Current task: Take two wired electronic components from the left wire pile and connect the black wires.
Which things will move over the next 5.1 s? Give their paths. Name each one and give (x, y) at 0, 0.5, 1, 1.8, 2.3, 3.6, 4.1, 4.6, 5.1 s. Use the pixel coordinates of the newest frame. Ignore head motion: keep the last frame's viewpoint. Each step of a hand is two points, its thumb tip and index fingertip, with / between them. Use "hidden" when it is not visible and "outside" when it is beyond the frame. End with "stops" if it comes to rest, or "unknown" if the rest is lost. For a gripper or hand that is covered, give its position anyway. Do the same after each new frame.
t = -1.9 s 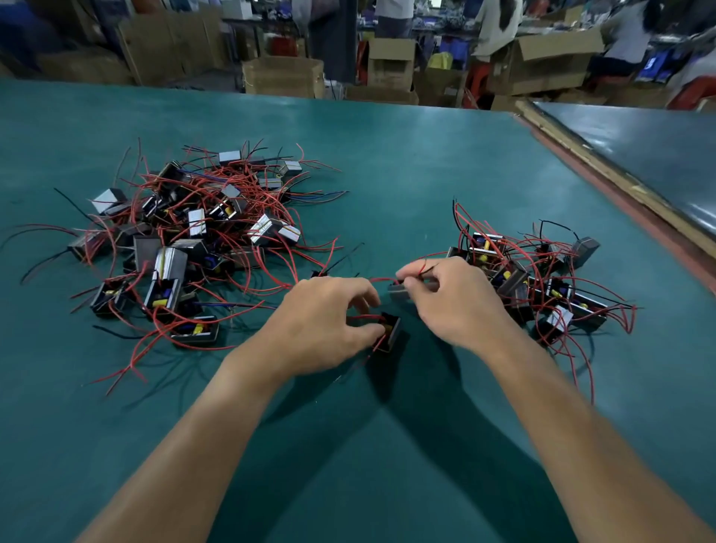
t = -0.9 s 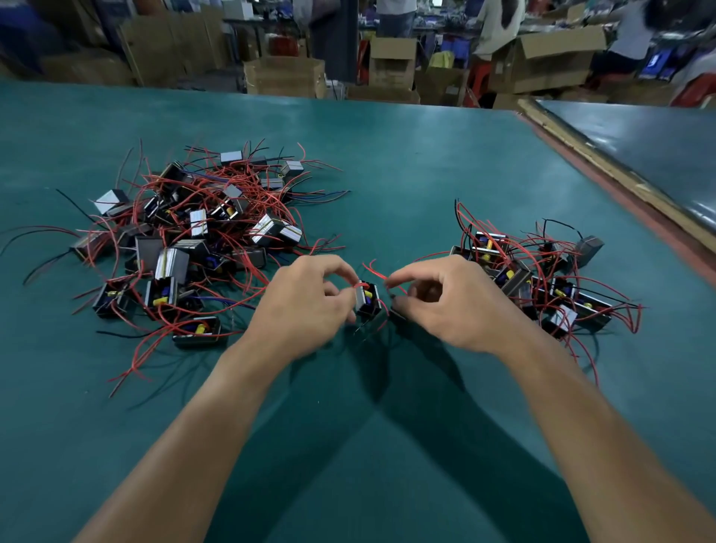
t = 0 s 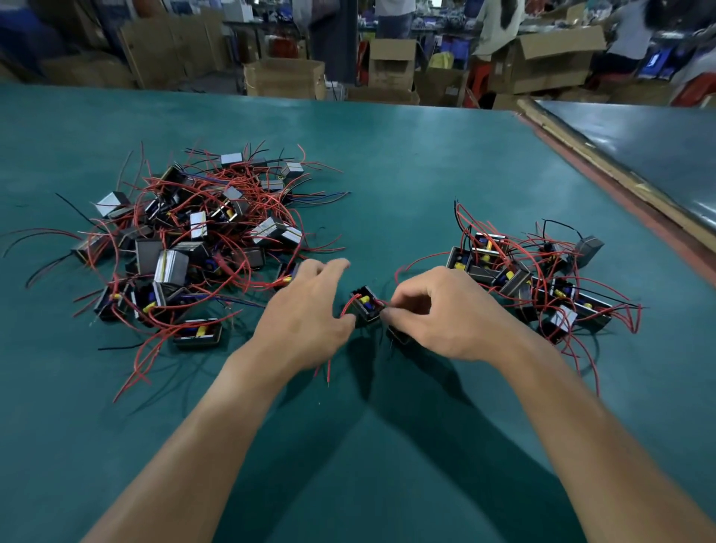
black box component with red and black wires: (365, 305) (356, 325) (352, 326) (349, 332) (353, 333) (348, 335) (347, 331) (341, 323) (341, 327)
black box component with red and black wires: (401, 333) (420, 358) (405, 361) (405, 363) (401, 360) (400, 366) (401, 360) (425, 371) (423, 369)
left hand: (356, 311)/(347, 262) (369, 299)/(365, 307) (371, 300)/(362, 299) (365, 294)/(369, 296) (367, 295)/(373, 297) (372, 300)/(378, 306) (352, 282)/(364, 300) (350, 276)/(360, 289) (349, 276)/(359, 290)
right hand: (381, 311)/(398, 326) (390, 309)/(400, 319) (389, 304)/(392, 318) (386, 298)/(396, 316) (392, 305)/(398, 316) (393, 308)/(392, 318) (415, 306)/(403, 309) (393, 310)/(388, 315) (395, 301)/(393, 304)

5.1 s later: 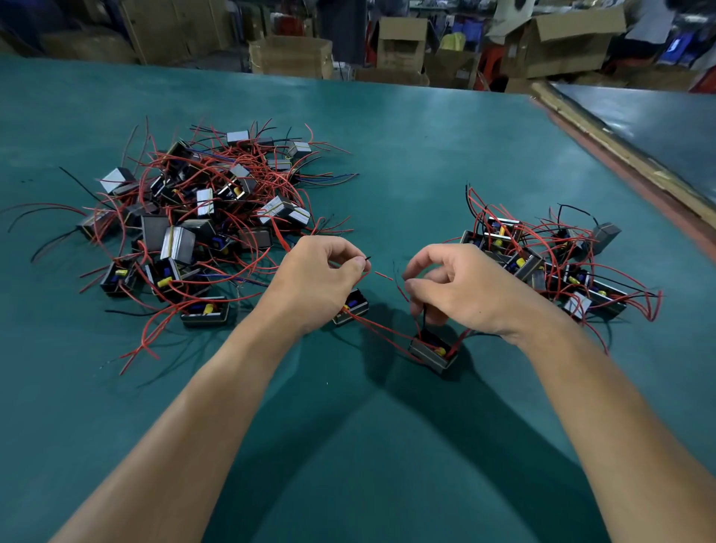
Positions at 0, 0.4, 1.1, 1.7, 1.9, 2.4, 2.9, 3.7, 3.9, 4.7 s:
black box component with red and black wires: (350, 307) (354, 309) (356, 316) (359, 321) (360, 320) (357, 324) (358, 325) (347, 328) stops
left hand: (359, 256)/(369, 270) (359, 256)/(369, 270) (386, 281)/(391, 280) (397, 293)/(392, 291) (403, 290)/(400, 289) (401, 289)/(403, 294) (396, 288)/(401, 294) (399, 274)/(405, 291) (380, 287)/(405, 286) (394, 284)/(397, 284)
right hand: (405, 282)/(404, 285) (398, 295)/(387, 307) (394, 282)/(391, 299) (398, 278)/(401, 284) (399, 273)/(400, 283) (395, 276)/(395, 277) (400, 272)/(396, 278) (403, 270)/(402, 275) (403, 272)/(401, 276) (395, 276)/(390, 275)

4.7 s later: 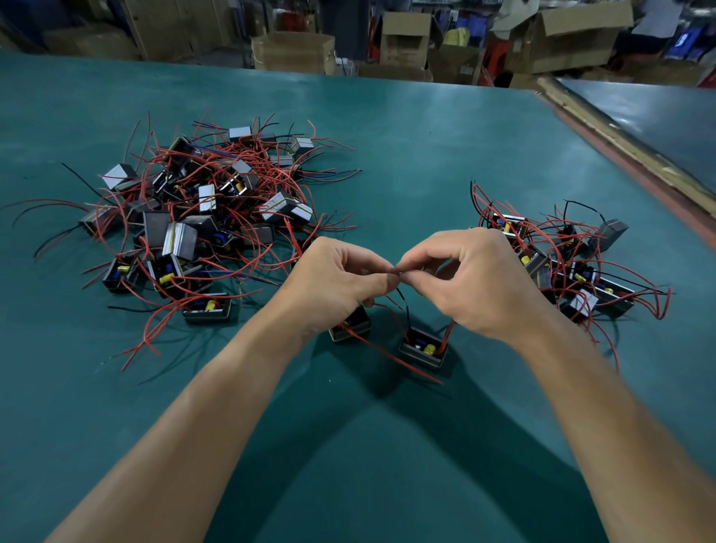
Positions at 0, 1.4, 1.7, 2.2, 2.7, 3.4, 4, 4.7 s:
black box component with red and black wires: (350, 325) hidden hidden (351, 313) (355, 313) (359, 313) hidden hidden
left hand: (397, 281)/(400, 281) (402, 281)/(403, 284) (394, 273)/(397, 282) (390, 275)/(393, 284) (398, 274)/(400, 282) (395, 276)/(398, 287) (390, 278)/(395, 287) (393, 287)/(394, 301)
right hand: (399, 272)/(394, 272) (408, 274)/(410, 291) (398, 271)/(405, 283) (391, 273)/(395, 278) (396, 266)/(405, 284) (400, 277)/(403, 285) (392, 279)/(399, 284) (399, 281)/(398, 289)

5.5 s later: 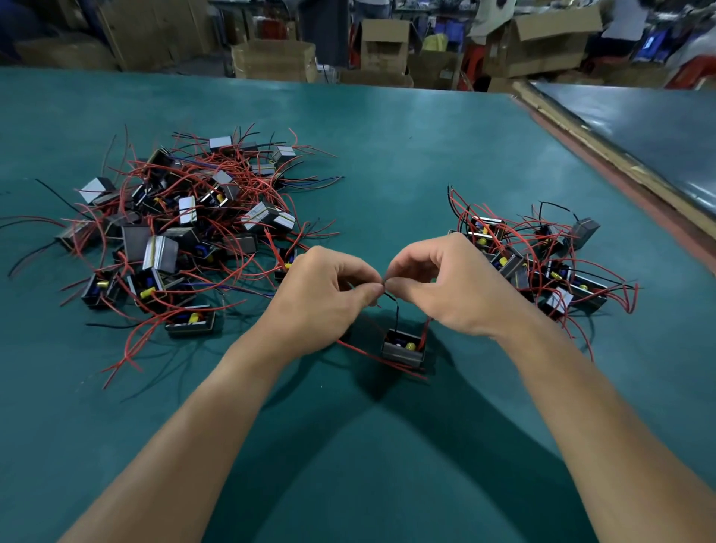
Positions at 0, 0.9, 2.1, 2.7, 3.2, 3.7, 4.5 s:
black box component with red and black wires: hidden hidden (329, 327) (329, 326) (334, 327) (336, 329) (328, 353)
black box component with red and black wires: (403, 348) (404, 348) (389, 331) (381, 339) (370, 353) (371, 353) (381, 342)
left hand: (379, 285)/(384, 296) (383, 297)/(387, 300) (373, 274)/(370, 279) (361, 257)/(365, 279) (379, 271)/(380, 290) (379, 268)/(380, 286) (378, 316)/(370, 322)
right hand: (382, 284)/(385, 290) (386, 291)/(393, 308) (377, 309)/(380, 323) (368, 311)/(365, 320) (361, 299)/(365, 321) (363, 301)/(371, 324) (384, 279)/(375, 283)

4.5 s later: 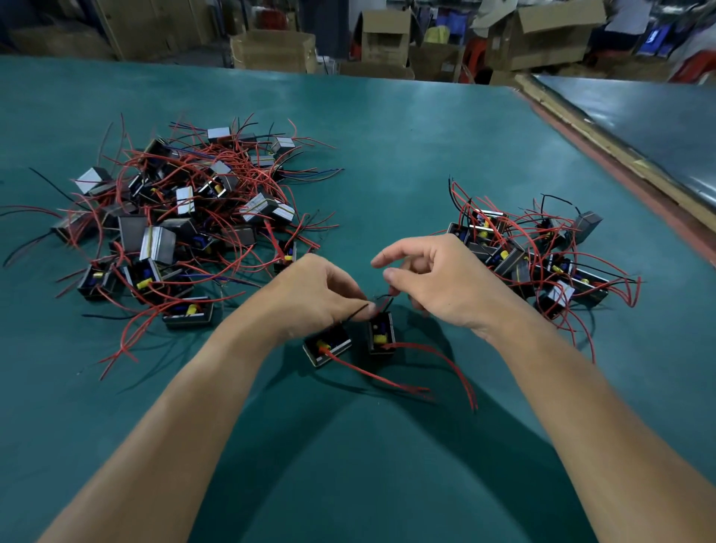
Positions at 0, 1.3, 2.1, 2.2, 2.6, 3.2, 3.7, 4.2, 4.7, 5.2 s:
black box component with red and black wires: (327, 345) (343, 338) (340, 346) (340, 346) (338, 348) (335, 342) (335, 340) (339, 337) stops
black box component with red and black wires: (380, 334) (382, 348) (381, 353) (382, 353) (381, 353) (381, 354) (382, 352) (383, 352) (383, 341) (382, 341)
left hand: (377, 308)/(369, 314) (376, 283)/(387, 289) (376, 281)/(380, 301) (374, 279)/(378, 301) (380, 286)/(378, 305) (368, 271)/(375, 286) (380, 277)/(381, 276) (382, 275)/(372, 269) (374, 265)/(372, 266) (378, 265)/(372, 268)
right hand: (383, 270)/(375, 274) (382, 268)/(379, 256) (377, 266)/(387, 267) (377, 266)/(384, 269) (380, 265)/(393, 282) (385, 260)/(383, 269) (378, 266)/(378, 260) (380, 261)/(380, 257) (385, 254)/(384, 253) (388, 256)/(387, 256)

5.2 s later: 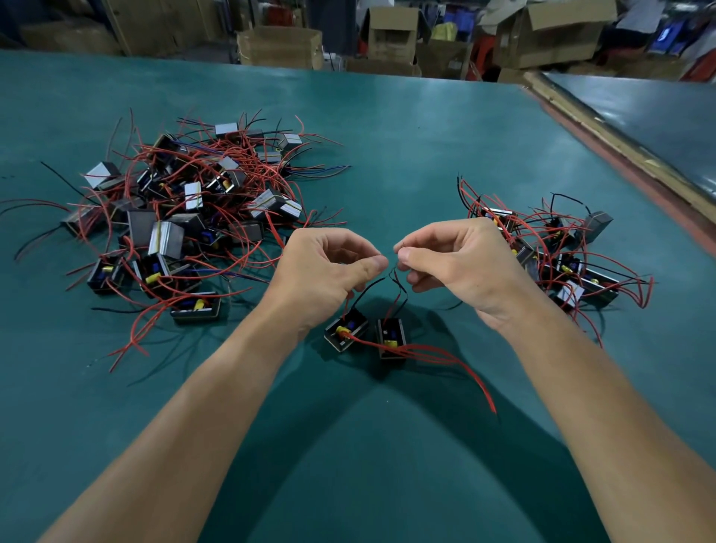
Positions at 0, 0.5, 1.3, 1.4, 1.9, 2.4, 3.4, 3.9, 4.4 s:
black box component with red and black wires: (346, 329) (347, 330) (350, 332) (350, 332) (347, 333) (349, 338) (347, 338) (359, 341) (354, 336)
left hand: (386, 262)/(381, 265) (390, 267)/(389, 269) (399, 265)/(404, 280) (398, 265)/(404, 280) (392, 272)/(393, 287) (397, 280)/(395, 292) (401, 294)/(398, 307) (398, 293)/(392, 301) (398, 278)/(402, 287)
right hand: (397, 253)/(396, 253) (393, 254)/(390, 249) (397, 256)/(394, 248) (396, 256)/(393, 251) (395, 265)/(394, 271) (399, 277)/(402, 269) (396, 277)/(404, 296) (399, 264)/(409, 290) (401, 256)/(417, 283)

